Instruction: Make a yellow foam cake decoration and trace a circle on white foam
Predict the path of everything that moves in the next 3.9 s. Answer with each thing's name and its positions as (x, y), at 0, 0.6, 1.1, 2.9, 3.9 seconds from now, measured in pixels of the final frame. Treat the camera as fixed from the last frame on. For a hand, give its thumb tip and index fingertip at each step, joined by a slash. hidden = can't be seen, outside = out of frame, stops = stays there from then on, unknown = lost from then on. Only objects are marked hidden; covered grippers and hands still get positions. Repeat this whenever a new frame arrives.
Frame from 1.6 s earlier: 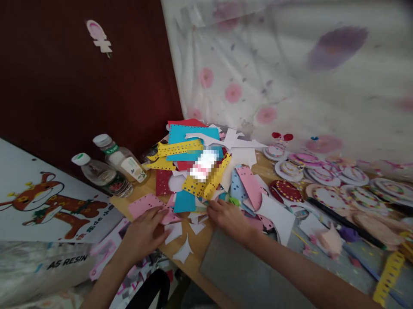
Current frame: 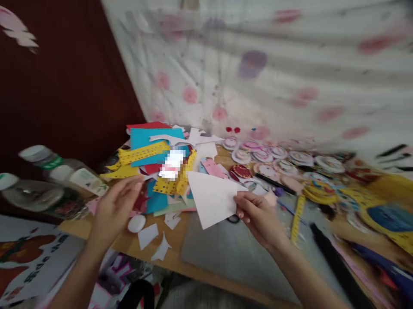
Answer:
white pentagon foam piece: (213, 199) (278, 249) (276, 249) (302, 269) (287, 239)
left hand: (142, 188)/(147, 179) (257, 254)/(279, 251) (270, 273)/(270, 246) unknown
right hand: (232, 197)/(233, 204) (327, 252)/(318, 242) (325, 262)/(313, 252) (317, 271)/(306, 261) (312, 241)/(300, 231)

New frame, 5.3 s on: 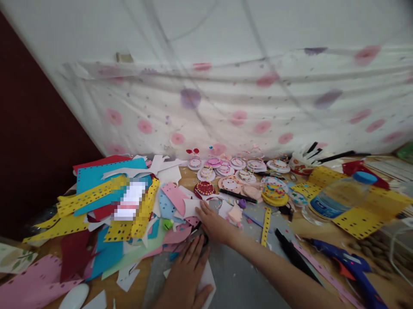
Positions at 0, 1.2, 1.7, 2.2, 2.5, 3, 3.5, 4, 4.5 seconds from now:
white pentagon foam piece: (205, 279) (175, 271) (195, 274) (214, 276) (226, 278) (221, 281) (215, 300) (224, 291) (224, 291)
white foam piece with curved cutout: (192, 207) (246, 269) (188, 308) (294, 265) (289, 257) (248, 244) stops
long black utility knife: (296, 256) (296, 256) (296, 256) (296, 256) (296, 256) (296, 256) (305, 266) (296, 253) (305, 258)
left hand: (210, 286)/(212, 249) (171, 241)/(171, 241) unknown
right hand: (206, 225)/(197, 210) (253, 270)/(261, 273) (201, 305)/outside (296, 277)/(311, 282) (288, 270)/(300, 272) (267, 250)/(262, 244) (306, 268)/(303, 256) (299, 261)/(292, 244) (255, 220)/(249, 217)

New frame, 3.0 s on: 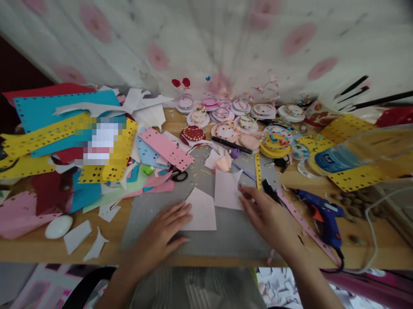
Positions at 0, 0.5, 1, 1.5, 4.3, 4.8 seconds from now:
white pentagon foam piece: (200, 211) (193, 222) (201, 217) stops
white foam piece with curved cutout: (228, 190) (247, 186) stops
long black utility knife: (271, 192) (278, 206) (272, 198) (286, 211) stops
left hand: (185, 237)/(194, 216) (178, 243)/(188, 235) (181, 245)/(191, 235) (156, 245)/(176, 232) unknown
right hand: (246, 199)/(242, 192) (279, 212)/(279, 202) (274, 206)/(272, 192) (241, 170)/(235, 168) unknown

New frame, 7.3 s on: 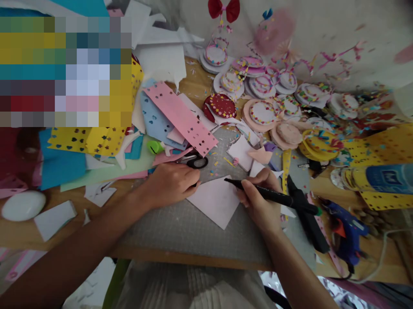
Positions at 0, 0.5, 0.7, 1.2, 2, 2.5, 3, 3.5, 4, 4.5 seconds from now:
black marker with green end: (272, 196) (263, 206) (258, 205) (255, 209) (249, 208) (246, 209) (250, 209) (263, 202) (254, 204) (247, 206)
right hand: (243, 181)/(254, 187) (230, 183)/(243, 191) (229, 182)/(240, 194) (225, 184)/(237, 195) (220, 188)/(232, 197) (215, 198)/(228, 205) (217, 203)/(231, 210) (234, 183)/(244, 193) (224, 184)/(235, 190) (216, 194)/(226, 198)

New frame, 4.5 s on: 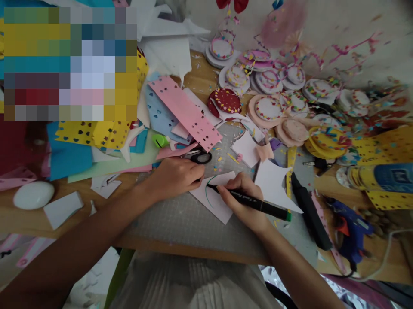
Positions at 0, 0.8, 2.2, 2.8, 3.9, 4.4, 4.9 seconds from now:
black marker with green end: (250, 201) (257, 198) (285, 186) (289, 184) (277, 191) (262, 197) (276, 210)
left hand: (202, 174)/(196, 177) (203, 174)/(195, 177) (202, 173)/(195, 177) (203, 173)/(195, 177) (202, 173)/(196, 177) (202, 174)/(196, 177) (201, 206)/(196, 198)
right hand: (219, 189)/(229, 193) (227, 198)/(243, 203) (250, 185)/(266, 193) (254, 174)/(268, 188) (245, 170)/(256, 186) (232, 177)/(242, 186) unknown

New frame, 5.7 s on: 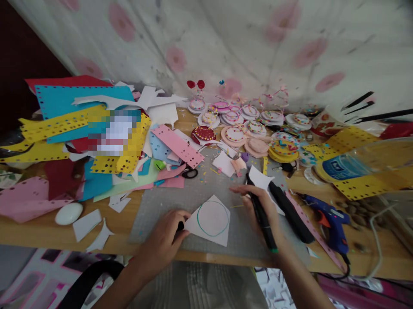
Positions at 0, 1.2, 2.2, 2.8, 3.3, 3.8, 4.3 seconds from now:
white pentagon foam piece: (210, 221) (199, 218) (208, 219) stops
black marker with green end: (261, 215) (257, 216) (233, 227) (237, 223) (238, 223) (239, 222) (235, 223)
black marker cap: (180, 227) (170, 236) hidden hidden hidden hidden hidden
left hand: (185, 229)/(189, 225) (177, 235)/(173, 236) (195, 233)/(195, 240) stops
right hand: (242, 196)/(238, 189) (235, 204)/(233, 191) (212, 213)/(219, 218) (217, 207)/(223, 212) (218, 207)/(224, 212) (218, 208)/(223, 213) (214, 212)/(220, 218)

